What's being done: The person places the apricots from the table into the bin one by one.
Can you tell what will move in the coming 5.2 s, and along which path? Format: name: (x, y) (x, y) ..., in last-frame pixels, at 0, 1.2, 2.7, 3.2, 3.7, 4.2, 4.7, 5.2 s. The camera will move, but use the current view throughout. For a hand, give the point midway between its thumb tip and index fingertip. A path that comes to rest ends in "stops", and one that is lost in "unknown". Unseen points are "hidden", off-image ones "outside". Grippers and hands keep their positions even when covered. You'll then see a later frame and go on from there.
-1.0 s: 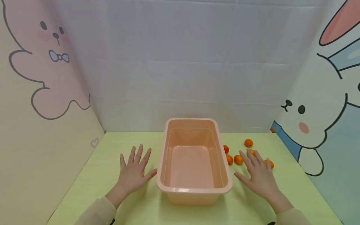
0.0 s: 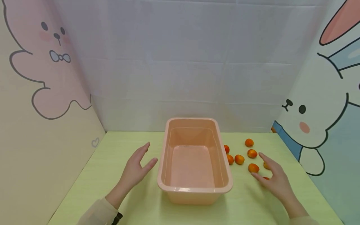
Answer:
orange apricot: (266, 181) (266, 181) (266, 182) (265, 181) (264, 170) (252, 152) (240, 135) (217, 114)
left hand: (152, 151) (160, 152) stops
right hand: (254, 163) (264, 171) (264, 180) (263, 180) (262, 169) (251, 151) (239, 135) (215, 115)

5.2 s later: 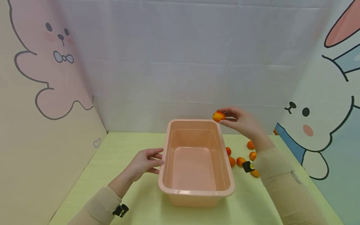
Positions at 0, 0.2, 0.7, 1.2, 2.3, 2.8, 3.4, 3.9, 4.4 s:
orange apricot: (219, 116) (208, 114) (189, 121) (182, 127) (178, 144) (178, 148) (180, 152) stops
right hand: (217, 117) (207, 115) (187, 121) (181, 128) (176, 145) (175, 148) (175, 145) (177, 129) (192, 113)

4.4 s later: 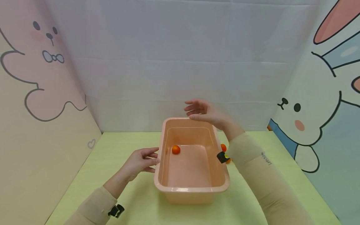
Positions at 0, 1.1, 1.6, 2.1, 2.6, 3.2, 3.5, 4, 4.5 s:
orange apricot: (250, 167) (250, 167) (250, 167) (251, 167) (250, 167) (252, 163) (250, 156) (240, 143) (224, 126)
right hand: (186, 111) (244, 153) (246, 161) (247, 164) (247, 165) (249, 162) (247, 156) (237, 142) (221, 127)

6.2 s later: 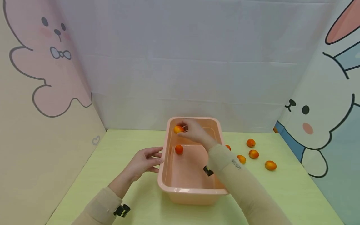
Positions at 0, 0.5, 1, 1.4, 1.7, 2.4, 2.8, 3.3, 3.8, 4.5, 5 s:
orange apricot: (179, 130) (179, 140) (179, 147) (179, 148) (175, 186) (175, 186) (175, 186) hidden hidden hidden hidden
right hand: (176, 131) (177, 141) (176, 147) (176, 148) (176, 145) (180, 127) (188, 115) (209, 117) (231, 130) (244, 146) (242, 153)

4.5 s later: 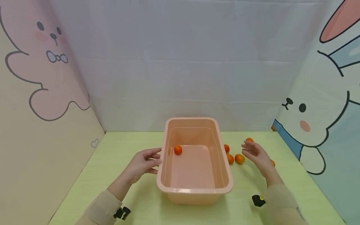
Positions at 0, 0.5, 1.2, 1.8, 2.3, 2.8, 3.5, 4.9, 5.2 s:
orange apricot: (240, 159) (240, 159) (239, 159) (242, 158) (242, 152) (239, 142) (230, 121) (188, 116) (182, 119)
right hand: (243, 146) (240, 153) (237, 156) (239, 157) (241, 151) (238, 141) (229, 120) (187, 117) (180, 120)

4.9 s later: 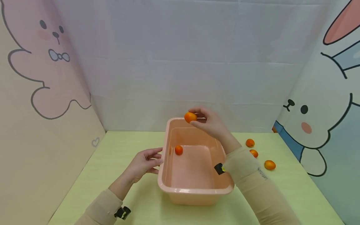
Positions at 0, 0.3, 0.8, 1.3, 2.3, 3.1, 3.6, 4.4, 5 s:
orange apricot: (190, 117) (184, 121) (180, 131) (177, 140) (176, 151) (181, 184) stops
right hand: (188, 118) (182, 121) (177, 131) (176, 141) (173, 152) (177, 129) (198, 109) (230, 131) (233, 149)

